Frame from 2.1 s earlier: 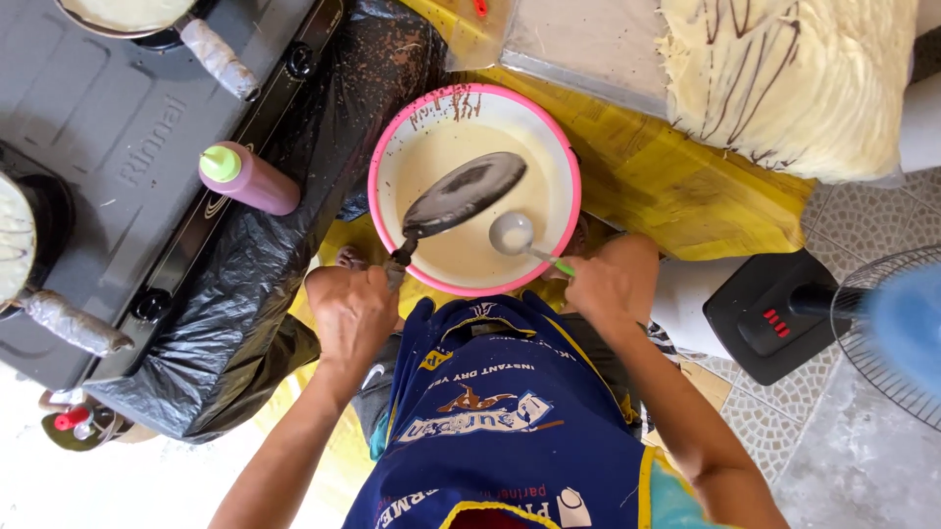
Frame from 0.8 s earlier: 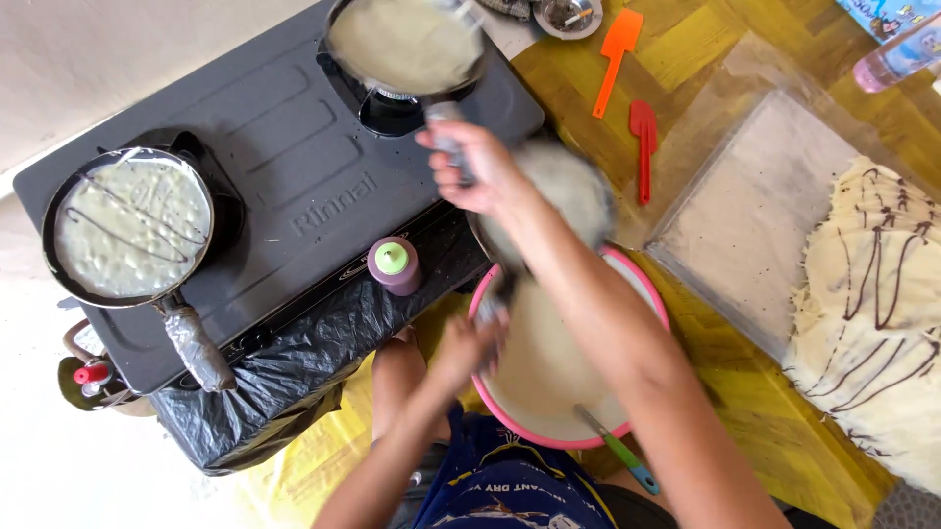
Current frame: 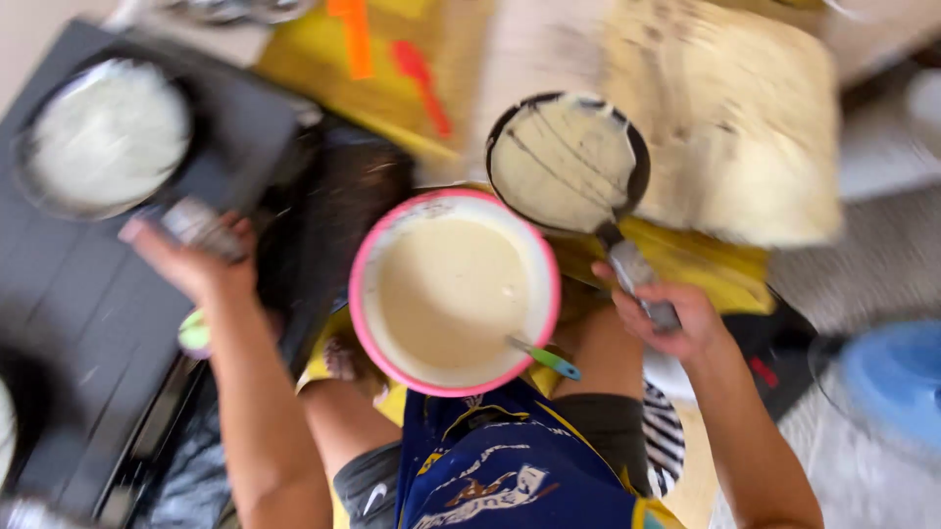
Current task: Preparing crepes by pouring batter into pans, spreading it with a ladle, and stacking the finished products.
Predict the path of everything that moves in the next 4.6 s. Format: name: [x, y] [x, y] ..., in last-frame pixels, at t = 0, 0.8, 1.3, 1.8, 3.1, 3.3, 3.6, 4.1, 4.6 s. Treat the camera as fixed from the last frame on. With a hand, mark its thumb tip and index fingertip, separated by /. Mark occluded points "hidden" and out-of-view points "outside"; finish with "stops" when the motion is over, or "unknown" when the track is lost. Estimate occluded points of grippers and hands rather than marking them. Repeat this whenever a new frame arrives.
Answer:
small black frying pan with wrapped handle: [106, 137] [104, 237] stops
small black frying pan with wrapped handle: [568, 163] [679, 60] [198, 310] [80, 525] [292, 341] [77, 485] [117, 481] [404, 341] [419, 309]
ladle with green handle: [543, 356] [543, 356] [543, 356] [543, 356] [543, 356] [543, 356] [543, 356] [530, 336] [541, 326]
purple squeeze bottle with green cap: [197, 335] [197, 335] [214, 332] [231, 328] [419, 273] [268, 322] [225, 344] stops
left hand: [134, 231]/[205, 214] [389, 352]/[425, 348] [402, 422]/[375, 390] outside [361, 475]/[361, 479] outside outside [405, 440]/[392, 472] [406, 390]/[387, 411]
right hand: [642, 292]/[600, 270] [734, 178]/[744, 131] [372, 377]/[386, 414] [216, 359]/[242, 295] [407, 309]/[424, 251] [266, 361]/[274, 295] [290, 369]/[290, 304] [556, 333]/[558, 341] [610, 342]/[600, 317]

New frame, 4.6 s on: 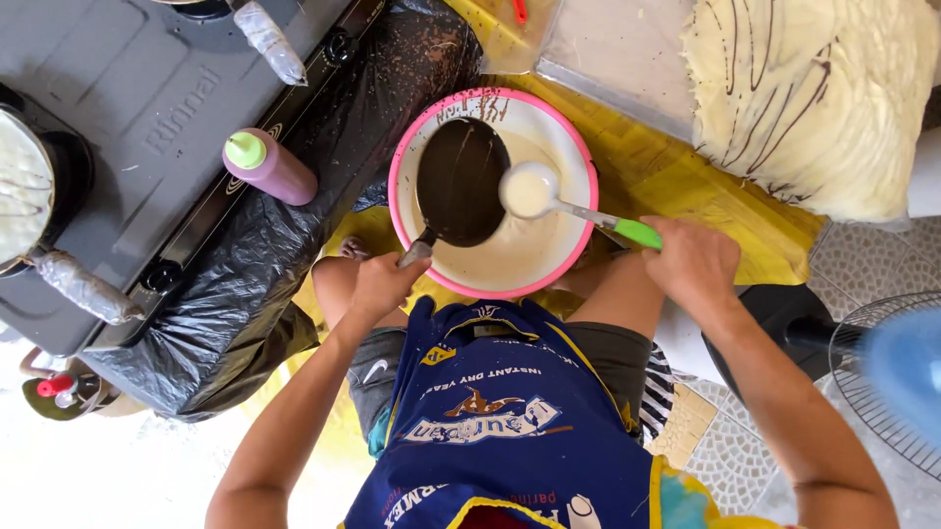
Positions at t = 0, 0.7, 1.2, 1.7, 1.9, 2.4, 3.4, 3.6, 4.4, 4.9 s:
small black frying pan with wrapped handle: [463, 182] [445, 166] [490, 152] [530, 200] [534, 195] [476, 198] [470, 206] [468, 200] [174, 52] outside
small black frying pan with wrapped handle: [21, 188] [21, 188] [21, 188] [21, 188] [21, 188] [21, 188] [21, 188] [21, 188] outside [455, 66]
ladle with green handle: [585, 215] [549, 164] [530, 205] [572, 196] [598, 193] [588, 216] [545, 274] [570, 285] stops
left hand: [431, 262]/[408, 279] [417, 262]/[427, 288] [463, 244]/[468, 272] [472, 285]/[460, 302] [481, 294]/[472, 307] [431, 285]/[401, 290] [416, 277]/[406, 284] [431, 283]/[422, 286] [256, 239]/[271, 250] [71, 257]/[101, 268]
right hand: [647, 251]/[642, 227] [622, 220]/[610, 186] [603, 261]/[594, 224] [613, 255]/[618, 221] [646, 261]/[653, 227] [628, 268]/[635, 246] [537, 282]/[556, 261] [393, 282]/[403, 272] outside [538, 224]/[497, 203]

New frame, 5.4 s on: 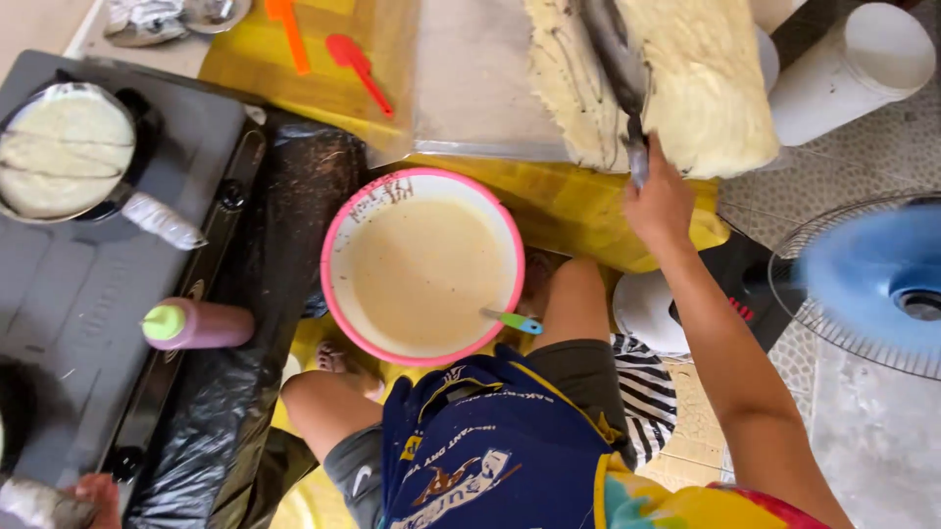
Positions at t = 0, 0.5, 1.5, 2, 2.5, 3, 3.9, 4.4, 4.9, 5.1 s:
small black frying pan with wrapped handle: [615, 51] [590, 51] [147, 418] [330, 329] [450, 282] [238, 342] [375, 293] [385, 260] [355, 259] [369, 257]
ladle with green handle: [512, 319] [512, 319] [512, 319] [512, 319] [512, 319] [512, 319] [491, 296] [478, 282] [435, 261] [423, 259]
purple squeeze bottle with green cap: [200, 325] [200, 325] [200, 325] [370, 321] [483, 284] [318, 267] [200, 322] stops
left hand: outside/[47, 486] [263, 502]/[281, 495] [287, 495]/[286, 495] [345, 461]/[355, 481] [430, 406]/[432, 424] [300, 486]/[313, 497] [370, 418]/[367, 452] [361, 367]/[354, 390] [339, 366]/[354, 390] [365, 378]/[386, 391]
right hand: [629, 183]/[646, 148] [664, 129]/[658, 92] [248, 377]/[260, 342] [351, 366]/[336, 301] [475, 325]/[473, 273] [305, 302]/[302, 239] [527, 285]/[529, 290] [550, 292]/[541, 267] [517, 282]/[499, 255] [512, 281]/[492, 256]

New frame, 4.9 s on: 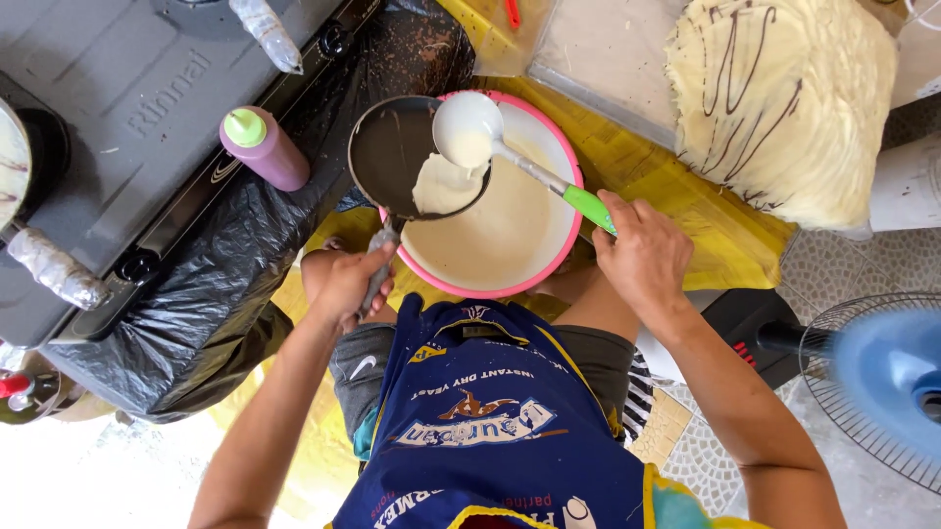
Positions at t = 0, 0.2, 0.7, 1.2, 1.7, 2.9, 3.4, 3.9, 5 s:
small black frying pan with wrapped handle: [262, 29] [262, 29] [262, 29] [262, 29] [262, 29] [262, 29] [262, 29] outside [766, 69]
small black frying pan with wrapped handle: [418, 157] [430, 161] [494, 153] [526, 190] [547, 192] [481, 204] [458, 174] [384, 25] [242, 37]
ladle with green handle: [541, 175] [537, 165] [533, 201] [586, 189] [598, 189] [531, 268] [554, 281] stops
left hand: [390, 246]/[393, 275] [406, 269]/[418, 290] [454, 237]/[461, 266] [467, 277]/[456, 295] [482, 283]/[472, 304] [403, 275]/[393, 288] [423, 273]/[398, 285] [388, 169]/[391, 198] [363, 108]/[436, 134]
right hand: [605, 231]/[603, 195] [606, 226]/[602, 191] [593, 255]/[592, 224] [618, 249]/[630, 223] [630, 252]/[644, 225] [561, 295]/[565, 290] [505, 165]/[503, 148] outside [785, 189]/[817, 145]

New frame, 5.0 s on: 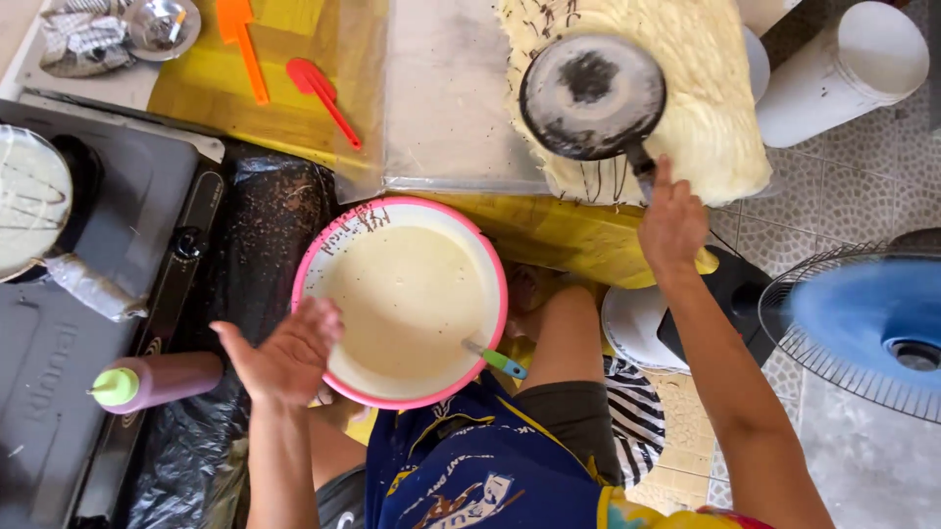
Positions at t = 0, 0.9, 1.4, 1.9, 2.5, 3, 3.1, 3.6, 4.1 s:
small black frying pan with wrapped handle: [593, 97] [109, 365] outside [379, 356] [320, 364] outside outside [332, 357] [344, 331]
ladle with green handle: [494, 357] [494, 357] [494, 357] [494, 357] [494, 357] [494, 357] [490, 351] [472, 322] [451, 335]
purple squeeze bottle with green cap: [159, 381] [163, 371] [166, 366] [412, 313] [416, 326] [161, 371] stops
left hand: [212, 329]/[308, 299] [336, 438]/[316, 412] outside [399, 454]/[403, 473] [351, 478]/[362, 494] outside outside [354, 456]/[340, 489] [341, 414]/[333, 437]
right hand: [661, 200]/[665, 156] [310, 399]/[334, 429] [142, 400]/[155, 335] [427, 362]/[414, 312] [360, 360]/[393, 294] [159, 426]/[158, 335] [218, 407]/[219, 328] [509, 314]/[512, 315] [524, 346]/[514, 316]

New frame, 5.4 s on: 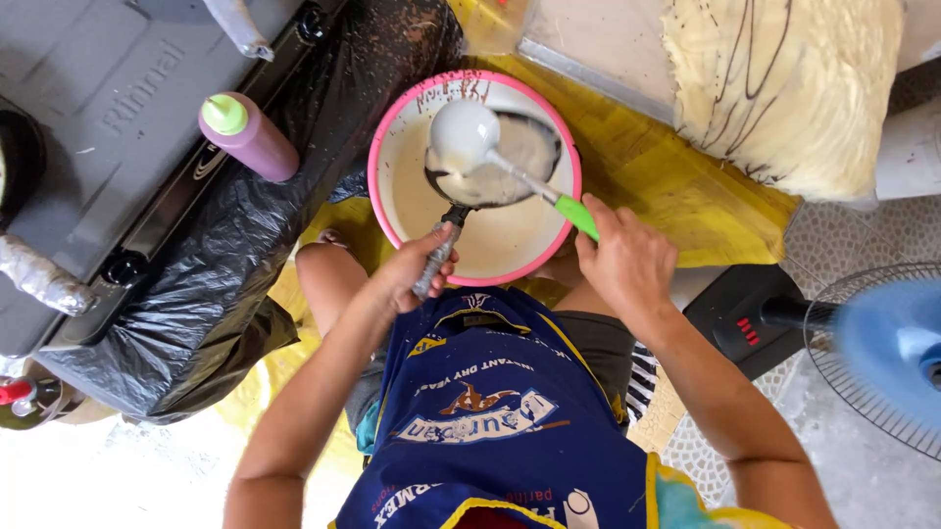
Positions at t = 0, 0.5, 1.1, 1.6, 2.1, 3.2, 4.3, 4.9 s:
small black frying pan with wrapped handle: [496, 159] [513, 176] [502, 177] [497, 174] [451, 172] [448, 184] outside [56, 298]
small black frying pan with wrapped handle: [37, 272] [37, 272] [37, 272] [37, 272] [37, 272] [37, 272] [377, 64] [820, 25]
ladle with green handle: [532, 182] [587, 163] [580, 172] [556, 163] [570, 181] [552, 271] stops
left hand: [448, 225]/[455, 258] [463, 267]/[455, 288] [451, 271]/[445, 293] [449, 269]/[445, 291] [419, 265]/[394, 281] [412, 261]/[397, 269] [30, 259]/[78, 262] [161, 356]/[238, 321]
right hand: [587, 238]/[589, 204] [616, 230]/[627, 198] [612, 235]/[625, 208] [590, 231]/[604, 200] [599, 235]/[610, 215] [364, 282]/[352, 269] [526, 200]/[486, 197] [783, 184]/[826, 140]

